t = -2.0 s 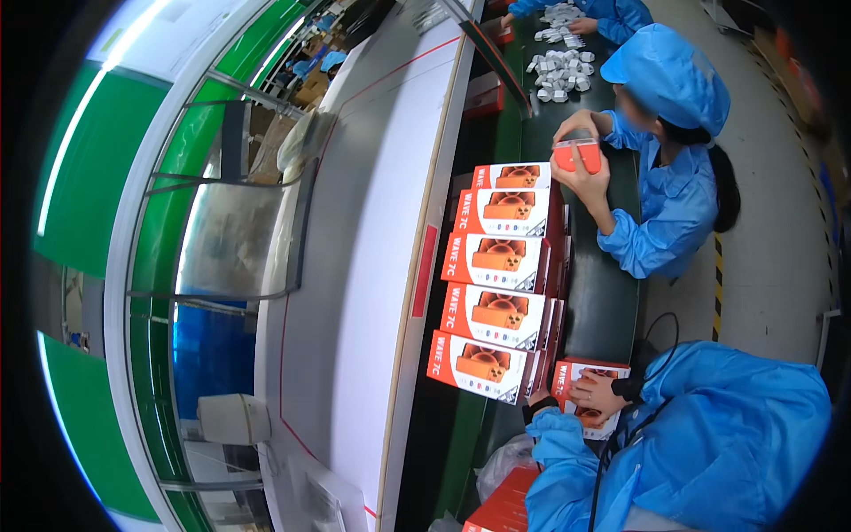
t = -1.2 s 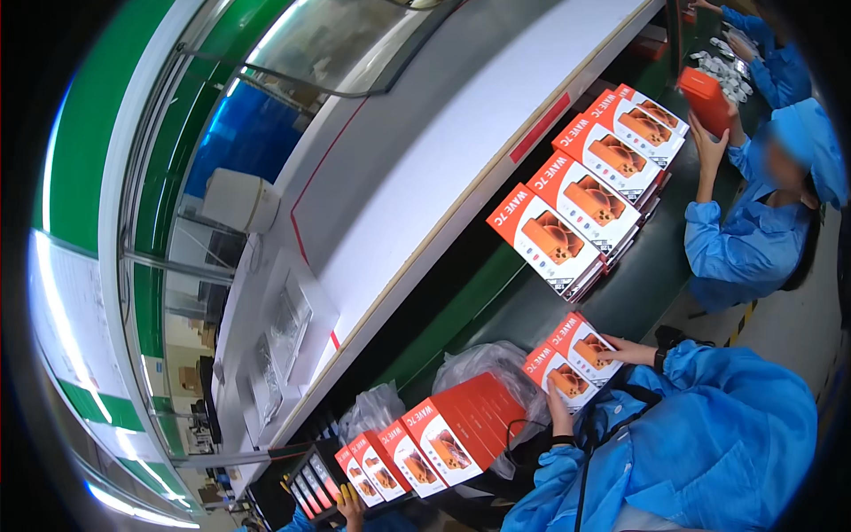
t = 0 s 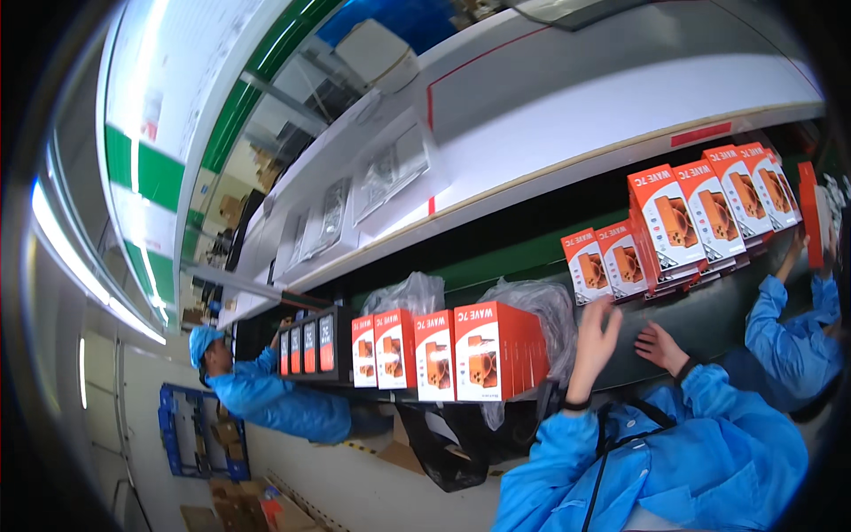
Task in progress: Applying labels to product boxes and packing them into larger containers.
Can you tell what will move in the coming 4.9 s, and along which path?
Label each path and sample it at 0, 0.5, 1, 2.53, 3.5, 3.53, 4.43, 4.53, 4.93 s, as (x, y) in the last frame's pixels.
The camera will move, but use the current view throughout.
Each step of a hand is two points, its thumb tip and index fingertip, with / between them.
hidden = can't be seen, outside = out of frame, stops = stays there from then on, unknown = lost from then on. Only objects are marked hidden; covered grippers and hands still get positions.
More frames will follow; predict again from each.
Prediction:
sheet of triangular labels: hidden (331, 222) (331, 222) (504, 383) (475, 411) (477, 409) (465, 408) (465, 399) (447, 414)
black triangular label: hidden hidden hidden hidden hidden hidden (454, 396) (456, 406) (480, 387)
left hand: (612, 315)/(606, 302) (368, 302)/(363, 292) (325, 254)/(322, 247) (472, 436)/(476, 429) (442, 401)/(445, 394) (442, 400)/(445, 393) (463, 410)/(454, 397) (446, 410)/(441, 402) (430, 418)/(426, 416)
right hand: (652, 323)/(643, 330) (718, 312)/(709, 310) (702, 356)/(697, 345) (540, 349)/(541, 331) (459, 387)/(463, 382) (458, 384)/(461, 378) (460, 408)/(462, 401) (460, 409)/(466, 402) (487, 384)/(493, 383)

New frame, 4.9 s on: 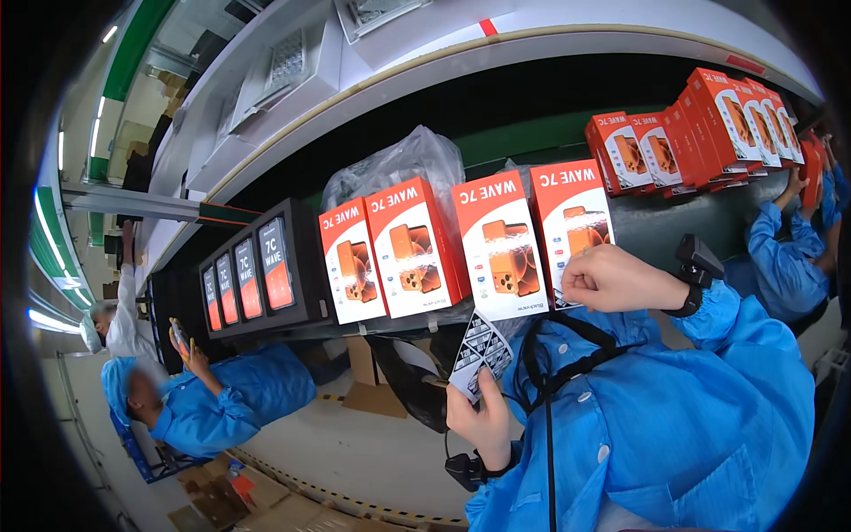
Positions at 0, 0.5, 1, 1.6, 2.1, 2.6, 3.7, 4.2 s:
sheet of triangular labels: (480, 355) (484, 350) (526, 358) (483, 384) (479, 360) (452, 365) (468, 361) (435, 356)
black triangular label: hidden hidden hidden (475, 385) (464, 355) (485, 316) (469, 312) (469, 312)
left hand: (481, 371)/(471, 368) (487, 367)/(474, 361) (525, 375)/(500, 360) (489, 389)/(466, 383) (467, 369)/(451, 362) (430, 371)/(418, 371) (441, 372)/(422, 362) (436, 371)/(412, 353)
right hand: (571, 296)/(577, 294) (573, 297)/(582, 293) (557, 344)/(562, 321) (502, 385)/(494, 370) (489, 365)/(493, 356) (503, 314)/(508, 310) (478, 363)/(496, 343) (448, 372)/(445, 355)

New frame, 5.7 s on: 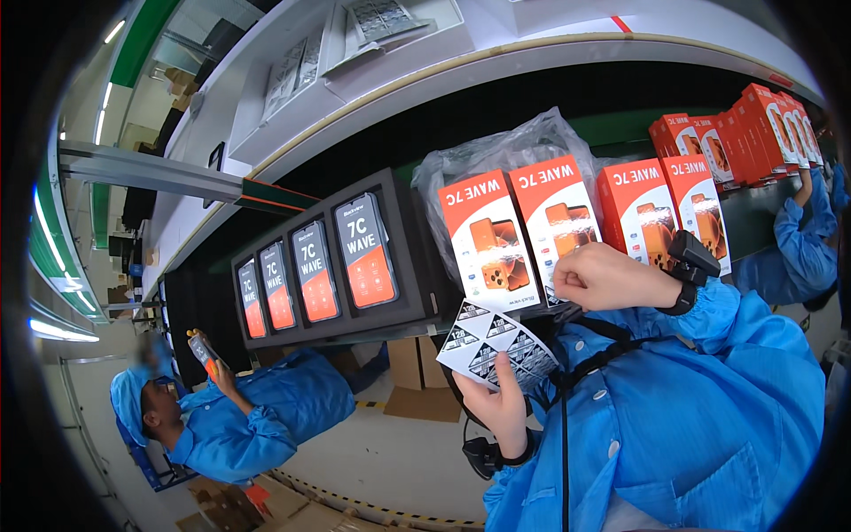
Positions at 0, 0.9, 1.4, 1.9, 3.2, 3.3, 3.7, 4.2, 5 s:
bunch of orange-white WAVE 7C boxes: (524, 234) (524, 234) (524, 234) (524, 234) (524, 234) (524, 234) (524, 234) (524, 234) (622, 192)
sheet of triangular labels: (495, 348) (530, 335) (491, 368) (475, 373) (427, 350) (426, 349) (425, 346) (423, 355) (514, 303)
black triangular label: hidden hidden (506, 371) (479, 375) (481, 315) (481, 314) (481, 314) (482, 306) hidden
left hand: (499, 355)/(466, 345) (535, 362)/(515, 353) (508, 377)/(502, 365) (487, 373)/(483, 367) (442, 364)/(433, 363) (441, 363)/(433, 363) (441, 359)/(431, 358) (438, 371)/(414, 359) (507, 329)/(528, 282)
right hand: (562, 292)/(574, 290) (557, 328)/(576, 309) (523, 378)/(510, 365) (497, 381)/(497, 365) (493, 306)/(502, 306) (495, 306)/(500, 306) (496, 307)/(502, 305) (505, 312)/(512, 287) (694, 278)/(718, 205)

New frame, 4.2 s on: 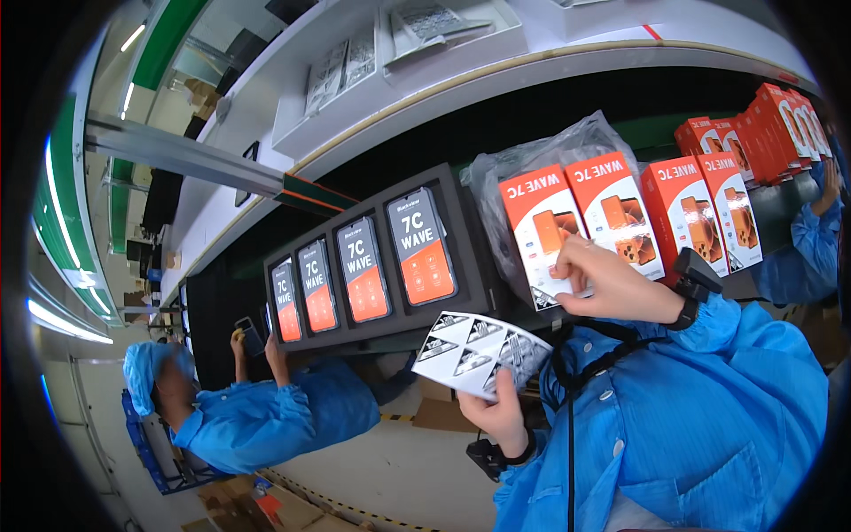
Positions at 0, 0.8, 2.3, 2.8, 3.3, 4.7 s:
bunch of orange-white WAVE 7C boxes: (582, 223) (671, 180) (732, 134) (732, 116) (741, 136) (741, 136)
sheet of triangular labels: (481, 354) (578, 292) (723, 183) (719, 173) (779, 169) (716, 296)
left hand: (498, 369)/(471, 358) (575, 318)/(587, 273) (711, 165)/(706, 157) (709, 149)/(702, 145) (787, 180)/(780, 178) (732, 312)/(723, 312)
right hand: (566, 305)/(572, 280) (738, 256)/(750, 190) (749, 175)/(741, 167) (754, 159)/(737, 158) (792, 196)/(785, 195) (748, 291)/(746, 286)

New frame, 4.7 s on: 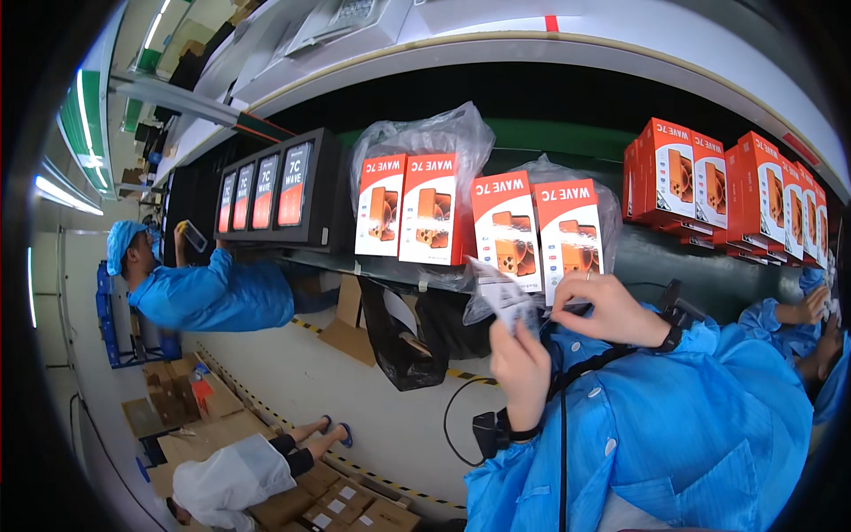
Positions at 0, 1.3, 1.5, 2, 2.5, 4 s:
sheet of triangular labels: (503, 295) (515, 301) (517, 292) (472, 326) (415, 316) (413, 303)
black triangular label: hidden hidden hidden (483, 317) (480, 291) hidden
left hand: (520, 323)/(505, 315) (514, 331)/(506, 323) (510, 333)/(502, 316) (489, 330)/(488, 320) (435, 326)/(427, 326) (432, 312)/(415, 295)
right hand: (560, 316)/(562, 309) (547, 323)/(561, 297) (536, 298)/(551, 277) (502, 330)/(502, 315) (498, 302)/(505, 294) (447, 308)/(444, 294)

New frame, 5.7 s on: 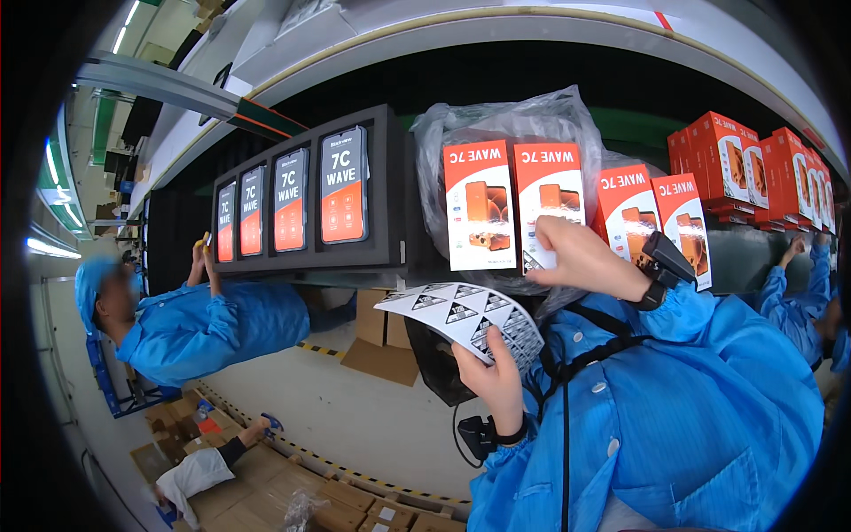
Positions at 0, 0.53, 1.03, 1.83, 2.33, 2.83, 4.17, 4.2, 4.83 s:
bunch of orange-white WAVE 7C boxes: (513, 205) (513, 205) (513, 205) (513, 205) (513, 205) (513, 205) (686, 196) (701, 199) (760, 119)
sheet of triangular labels: (468, 319) (531, 316) (466, 355) (379, 321) (383, 311) (383, 323) (644, 261) (660, 266) (728, 134)
black triangular label: hidden hidden (504, 343) (467, 264) (467, 264) (467, 255) hidden hidden hidden
left hand: (490, 330)/(475, 327) (561, 360)/(554, 348) (510, 351)/(504, 343) (406, 334)/(398, 330) (411, 325)/(403, 322) (419, 336)/(403, 319) (635, 269)/(617, 231) (651, 273)/(629, 230) (729, 133)/(719, 121)
right hand: (532, 272)/(547, 244) (590, 347)/(584, 332) (523, 354)/(520, 339) (475, 262)/(477, 259) (475, 261)/(480, 259) (482, 253)/(489, 237) (715, 265)/(722, 211) (722, 268)/(730, 213) (780, 184)/(782, 166)

